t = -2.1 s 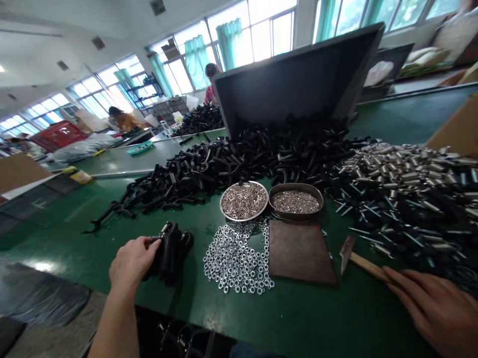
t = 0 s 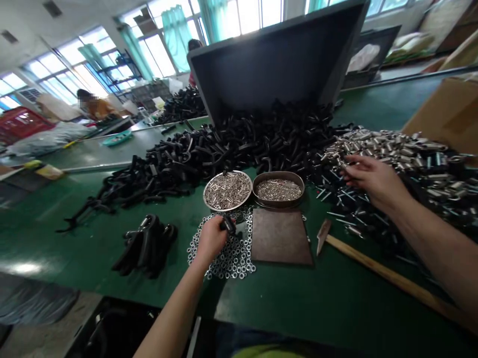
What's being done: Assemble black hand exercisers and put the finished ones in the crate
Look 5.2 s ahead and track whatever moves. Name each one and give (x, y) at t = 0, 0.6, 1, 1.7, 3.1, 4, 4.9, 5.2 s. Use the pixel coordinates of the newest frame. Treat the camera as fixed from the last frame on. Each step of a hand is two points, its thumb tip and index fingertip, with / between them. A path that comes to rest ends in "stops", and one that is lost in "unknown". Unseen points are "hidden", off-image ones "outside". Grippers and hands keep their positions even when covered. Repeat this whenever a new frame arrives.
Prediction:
black hand exerciser handle with adjuster: (228, 226) (244, 226) (238, 228) (256, 265) (221, 282) (266, 259) (262, 265) (253, 261)
steel spring with bolt: (346, 167) (311, 234) (304, 250) (289, 256) (228, 247) (269, 244) (257, 236) (245, 233)
left hand: (231, 225)/(234, 222) (236, 225)/(242, 223) (237, 230)/(243, 223) (275, 257)/(269, 250) (235, 264)/(230, 272) (272, 249)/(273, 261) (260, 241)/(263, 248) (252, 241)/(255, 249)
right hand: (347, 165)/(342, 165) (310, 237)/(307, 222) (299, 253)/(302, 248) (281, 258)/(282, 255) (236, 232)/(233, 236) (276, 232)/(273, 239) (275, 255)/(262, 254) (267, 250)/(261, 236)

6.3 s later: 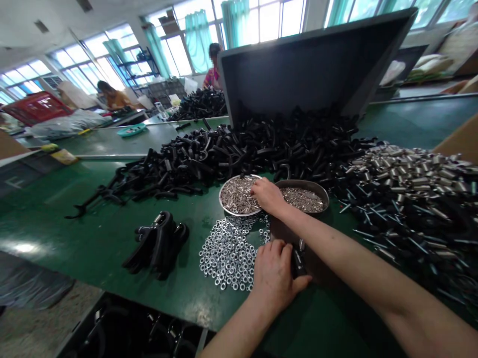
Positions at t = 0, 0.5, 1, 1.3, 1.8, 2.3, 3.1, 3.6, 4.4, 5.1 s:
wooden-handled hammer: (453, 323) (453, 323) (453, 323) (453, 323) (453, 323) (453, 323) (453, 323) (407, 297) (362, 272) (421, 296)
black hand exerciser handle with adjuster: (297, 263) (295, 263) (296, 263) (296, 264) (300, 265) (281, 260) (299, 273) (298, 264) (297, 263) (296, 250)
steel spring with bolt: (302, 246) (303, 245) (304, 245) (304, 246) (305, 246) (299, 238) (304, 239) (311, 249) (308, 252) (308, 235)
left hand: (308, 280)/(293, 248) (307, 279)/(292, 252) (305, 280)/(293, 255) (305, 279)/(294, 246) (304, 282)/(301, 247) (284, 243)/(283, 238) (288, 245)/(299, 250) (307, 283)/(305, 249) (306, 282)/(296, 252) (318, 268)/(293, 244)
right hand: (253, 194)/(252, 197) (277, 203)/(271, 203) (294, 241)/(297, 249) (297, 244)/(300, 252) (294, 205)/(294, 206) (317, 209)/(312, 206) (309, 251)/(311, 250) (322, 254)/(315, 250) (356, 271)/(333, 251) (353, 270)/(345, 245)

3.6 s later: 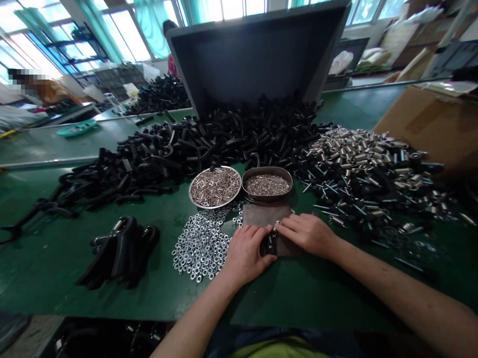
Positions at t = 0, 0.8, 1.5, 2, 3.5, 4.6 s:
wooden-handled hammer: (341, 251) (312, 239) (357, 249) (362, 251) stops
black hand exerciser handle with adjuster: (267, 244) (266, 243) (262, 231) (291, 251) (292, 288) (279, 267)
black hooked plastic handle: hidden hidden hidden (203, 148) (257, 252) (262, 245)
steel spring with bolt: (276, 228) (275, 231) (272, 216) (286, 219) (278, 239) (273, 235)
left hand: (274, 258)/(272, 229) (274, 257)/(265, 234) (280, 243)/(260, 226) (209, 155)/(214, 150) (292, 273)/(269, 239) (279, 259)/(268, 223)
right hand: (285, 231)/(280, 228) (308, 239)/(291, 225) (309, 239)/(304, 219) (282, 228)/(281, 232) (280, 253)/(276, 259) (268, 240)/(277, 246)

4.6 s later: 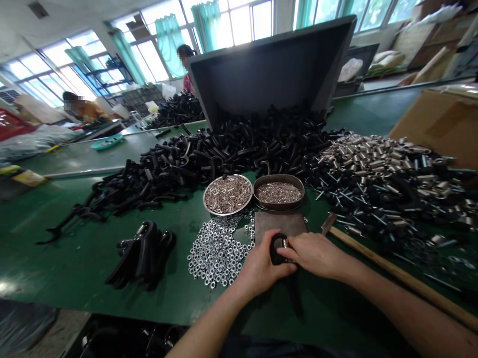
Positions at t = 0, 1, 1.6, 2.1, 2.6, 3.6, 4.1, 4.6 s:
wooden-handled hammer: (388, 266) (388, 266) (388, 266) (388, 266) (388, 266) (335, 261) (331, 274) (371, 259)
black hand exerciser handle with adjuster: (293, 276) (289, 277) (289, 277) (289, 277) (289, 277) (289, 274) (288, 273) (259, 246)
black hooked plastic handle: (275, 253) (265, 274) (265, 274) (271, 248) (271, 245) (273, 247) (268, 255) (278, 268)
steel spring with bolt: (285, 243) (281, 243) (281, 243) (281, 243) (280, 243) (280, 243) (280, 238) (279, 233)
left hand: (292, 268)/(281, 231) (232, 202)/(230, 204) (273, 253)/(273, 257) (274, 248)/(273, 252) (277, 253)/(274, 255) (278, 261)/(279, 254) (267, 265)/(269, 250) (283, 258)/(279, 247)
right hand: (280, 248)/(290, 255) (238, 193)/(235, 194) (234, 193)/(235, 190) (283, 228)/(277, 227) (277, 238)/(272, 231) (323, 252)/(308, 241) (331, 277)/(308, 253) (353, 250)/(347, 239)

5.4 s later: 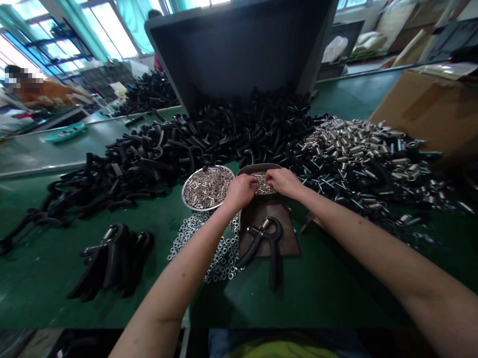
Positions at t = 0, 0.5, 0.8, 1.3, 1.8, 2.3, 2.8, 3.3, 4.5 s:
wooden-handled hammer: (315, 221) (315, 221) (315, 221) (315, 221) (315, 221) (366, 253) (317, 224) (343, 245) (330, 246)
black hand exerciser handle with adjuster: (252, 246) (252, 246) (252, 246) (252, 246) (266, 231) (269, 229) (270, 228) (256, 237) hidden
bunch of black hand exercisers: (114, 262) (114, 262) (114, 262) (114, 262) (114, 262) (114, 262) (114, 262) (114, 262) (104, 264)
left hand: (257, 187)/(257, 185) (258, 182)/(260, 183) (255, 188)/(256, 187) (251, 221)/(246, 222) (267, 237)/(267, 238) (266, 236)/(266, 236) (266, 235)/(264, 234) (258, 248)/(252, 244) (80, 249)/(98, 261)
right hand: (268, 182)/(266, 182) (275, 200)/(273, 200) (272, 217)/(272, 219) (271, 217)/(270, 219) (272, 217)/(269, 218) (340, 239)/(341, 237) (315, 227)/(300, 208) (340, 257)/(318, 226) (275, 244)/(269, 233)

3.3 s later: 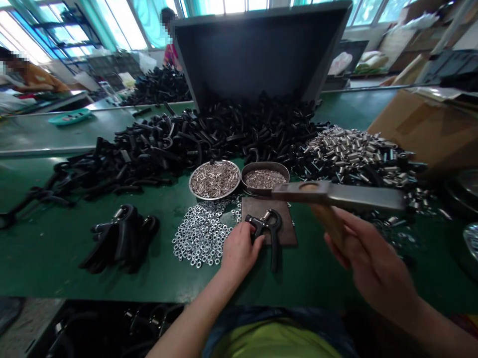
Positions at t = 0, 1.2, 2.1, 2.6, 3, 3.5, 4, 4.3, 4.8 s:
wooden-handled hammer: (338, 229) (326, 233) hidden hidden hidden hidden hidden hidden hidden
bunch of black hand exercisers: (122, 240) (116, 240) (75, 241) (88, 263) (108, 249) (110, 255) (99, 258) (105, 260) (104, 261)
left hand: (260, 237)/(255, 232) (97, 223)/(108, 238) (89, 271)/(108, 245) (104, 292)/(115, 262) (117, 281)/(122, 253) (130, 279)/(131, 262) (125, 285)/(129, 264) (127, 283)/(128, 260) (130, 281)/(128, 262)
right hand: (335, 238)/(318, 213) (277, 232)/(271, 222) (70, 274)/(77, 220) (77, 301)/(87, 227) unknown

